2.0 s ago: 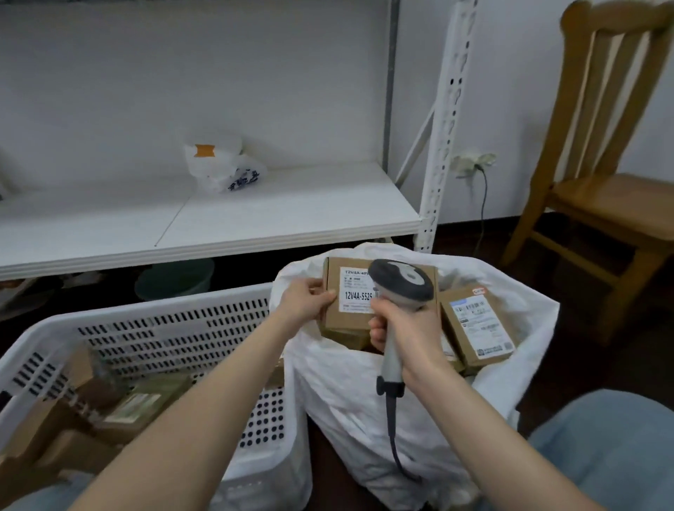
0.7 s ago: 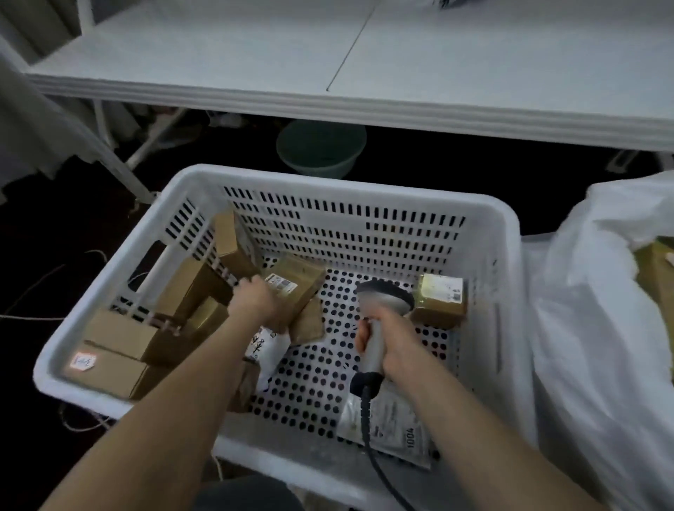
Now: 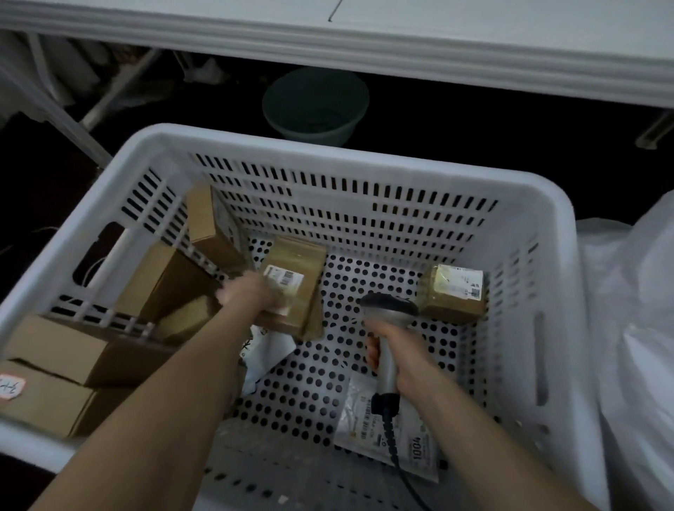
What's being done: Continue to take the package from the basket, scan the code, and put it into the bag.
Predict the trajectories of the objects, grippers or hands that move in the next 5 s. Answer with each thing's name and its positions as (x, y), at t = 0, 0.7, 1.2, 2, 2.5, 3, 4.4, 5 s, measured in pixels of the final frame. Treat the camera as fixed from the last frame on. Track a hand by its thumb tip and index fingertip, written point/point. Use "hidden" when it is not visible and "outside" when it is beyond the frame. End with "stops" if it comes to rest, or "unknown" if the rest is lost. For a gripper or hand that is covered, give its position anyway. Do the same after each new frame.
handheld barcode scanner: (388, 329) (419, 333) (416, 331) hidden hidden hidden hidden hidden
flat cardboard box with shiny tape: (288, 282) (354, 295) (367, 302) (403, 283) hidden (574, 428) (637, 226) outside
left hand: (291, 296)/(253, 287) (353, 312)/(340, 307) (337, 277)/(323, 283) (250, 248)/(248, 251) (331, 480)/(349, 336) (363, 428)/(357, 356) (416, 350)/(416, 304) outside
right hand: (361, 327)/(364, 331) (390, 328)/(390, 335) (388, 325)/(387, 334) unknown

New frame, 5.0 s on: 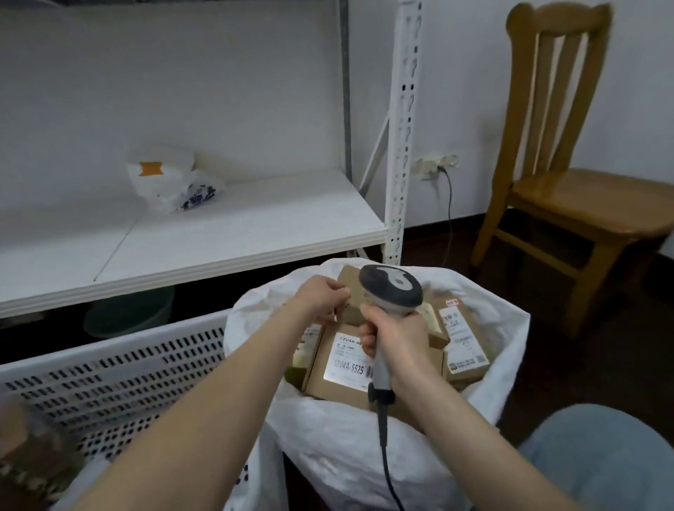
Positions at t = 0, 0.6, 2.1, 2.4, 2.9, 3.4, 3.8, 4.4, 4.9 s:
handheld barcode scanner: (389, 306) (254, 362) (210, 383) (194, 382) (205, 399) (208, 394) (196, 422) (182, 469) (180, 470)
flat cardboard box with shiny tape: (358, 295) (404, 302) stops
small cardboard box with yellowish label: (246, 396) (246, 396) (169, 403) (135, 393) (150, 410) (148, 397) (144, 393) (147, 399) (147, 400)
left hand: (347, 288)/(349, 294) (175, 361)/(180, 357) (160, 429)/(151, 385) (129, 430)/(119, 370) (123, 425)/(137, 410) (134, 422)/(149, 406) (136, 429)/(134, 411) (143, 431)/(133, 408) (146, 430)/(135, 410)
right hand: (361, 306)/(360, 315) (227, 373)/(229, 383) (186, 388)/(189, 389) (158, 382)/(178, 375) (162, 405)/(186, 391) (169, 405)/(187, 384) (163, 438)/(172, 446) (145, 495)/outside (144, 498)/outside

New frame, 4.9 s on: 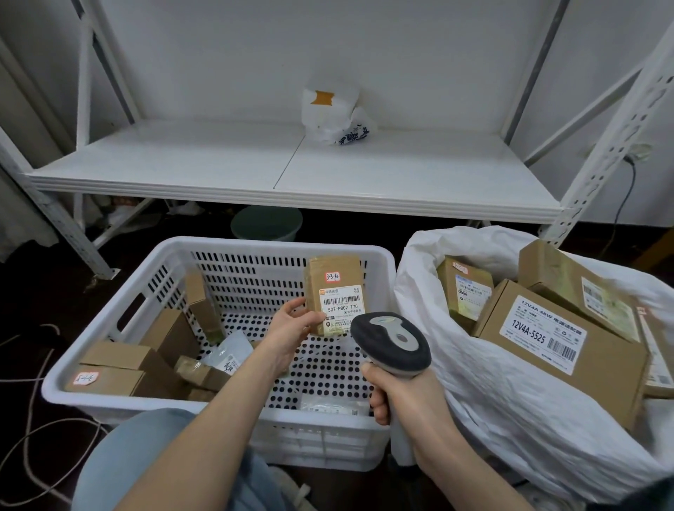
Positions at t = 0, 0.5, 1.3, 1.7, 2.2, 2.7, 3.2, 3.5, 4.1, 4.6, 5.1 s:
handheld barcode scanner: (392, 357) (491, 288) (562, 294) (374, 299) (305, 312) (261, 330) (261, 331) (288, 319) (345, 335) (345, 361) (344, 342)
small cardboard box with yellowish label: (336, 295) (400, 228) (477, 276) (483, 279) stops
flat cardboard box with white label and red stickers: (126, 358) (126, 358) (126, 358) (126, 358) (126, 358) (148, 371) (174, 354) (224, 340) (294, 334) (325, 357) (330, 342)
left hand: (326, 320)/(312, 301) (393, 250)/(376, 231) (475, 267)/(470, 253) (285, 316)/(286, 314) (251, 353)/(247, 338) (149, 338)/(113, 344) (188, 328)/(193, 315) (205, 313)/(194, 288) (290, 364)/(281, 338) (310, 366)/(293, 370) (313, 362)/(313, 368)
right hand: (360, 366)/(363, 381) (457, 288)/(456, 303) (529, 284)/(525, 297) (348, 295)/(347, 301) (285, 310)/(288, 315) (237, 328)/(246, 334) (238, 331)/(242, 340) (266, 318)/(268, 325) (329, 329)/(330, 336) (326, 355)/(332, 369) (322, 332)/(331, 348)

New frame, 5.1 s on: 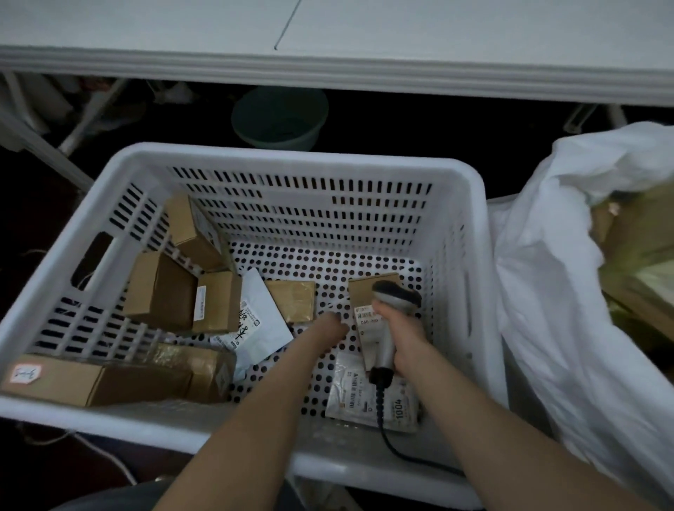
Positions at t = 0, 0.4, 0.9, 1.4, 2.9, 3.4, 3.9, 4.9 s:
handheld barcode scanner: (392, 311) (396, 300) (389, 292) (490, 338) outside outside outside hidden
flat cardboard box with white label and red stickers: (371, 311) (375, 317) (348, 294) (353, 272) (369, 288) (372, 289) (373, 285) outside
left hand: (345, 325)/(346, 333) (358, 324)/(353, 330) (321, 302)/(325, 299) (328, 300)/(319, 277) (338, 306)/(324, 281) (339, 306)/(328, 282) (338, 308)/(323, 283) outside
right hand: (360, 298)/(371, 313) (377, 305)/(390, 315) (364, 284)/(372, 293) (429, 347)/(427, 341) outside outside outside unknown

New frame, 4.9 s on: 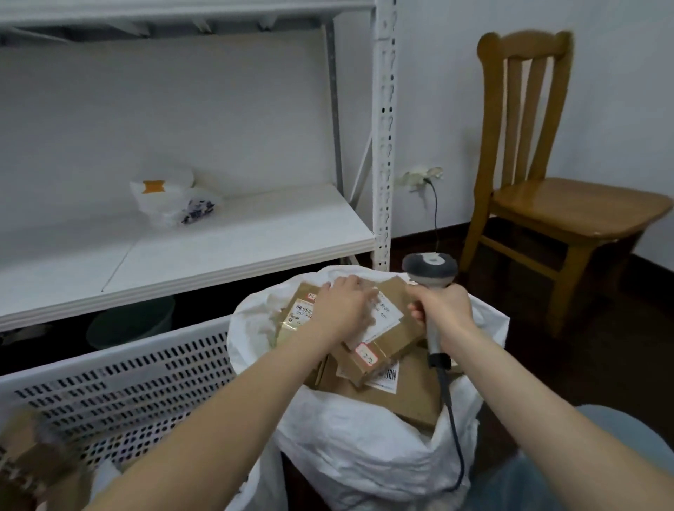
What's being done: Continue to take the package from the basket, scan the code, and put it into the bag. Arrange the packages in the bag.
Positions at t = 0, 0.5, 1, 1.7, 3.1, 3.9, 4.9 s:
handheld barcode scanner: (431, 280) (422, 259) (406, 262) (361, 266) (375, 261) (474, 274) (449, 236)
flat cardboard box with white label and red stickers: (381, 331) (386, 335) (365, 312) (368, 327) (368, 304) (362, 307) (357, 302)
large white woven bag: (369, 421) (369, 421) (369, 421) (374, 371) (358, 382) (334, 365) (340, 371)
left hand: (375, 315)/(376, 287) (407, 359)/(385, 293) (360, 326)/(381, 294) (302, 260)/(295, 270) (262, 274)/(226, 262) (392, 308)/(395, 291) (351, 309)/(357, 300)
right hand: (406, 286)/(409, 300) (401, 269)/(410, 279) (389, 270)/(401, 276) (349, 289)/(365, 279) (359, 277)/(374, 275) (468, 288)/(479, 287) (442, 260)/(448, 255)

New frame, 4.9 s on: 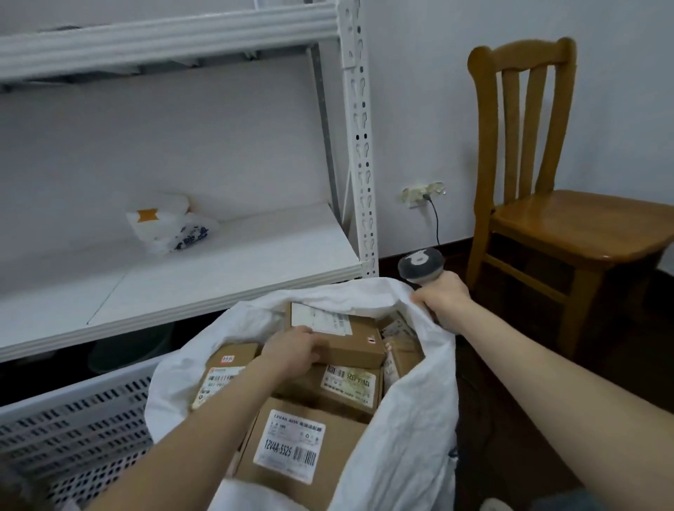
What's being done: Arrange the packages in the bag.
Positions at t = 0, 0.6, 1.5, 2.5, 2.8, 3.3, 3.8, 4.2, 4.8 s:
handheld barcode scanner: (421, 271) (289, 312) (316, 319) (337, 354) (377, 322) (422, 271) (362, 236) (360, 260) (360, 245)
flat cardboard box with white label and red stickers: (337, 335) (318, 349) (337, 341) (329, 327) stops
large white woven bag: (316, 411) (321, 445) (315, 489) (323, 467) (328, 476) (326, 451) (319, 344) (314, 355) (325, 338)
left hand: (319, 350)/(328, 338) (176, 374)/(125, 390) (245, 383)/(226, 339) (280, 400)/(276, 381) (344, 450)/(324, 419) (349, 367)/(335, 374) (322, 274)/(320, 264) (332, 303)/(314, 308) (311, 248)/(296, 233)
right hand: (413, 298)/(422, 291) (287, 340)/(299, 330) (310, 348)/(323, 342) (340, 391)/(341, 381) (364, 353)/(374, 346) (401, 295)/(419, 289) (359, 255)/(371, 247) (358, 278)/(368, 268) (360, 265)/(369, 258)

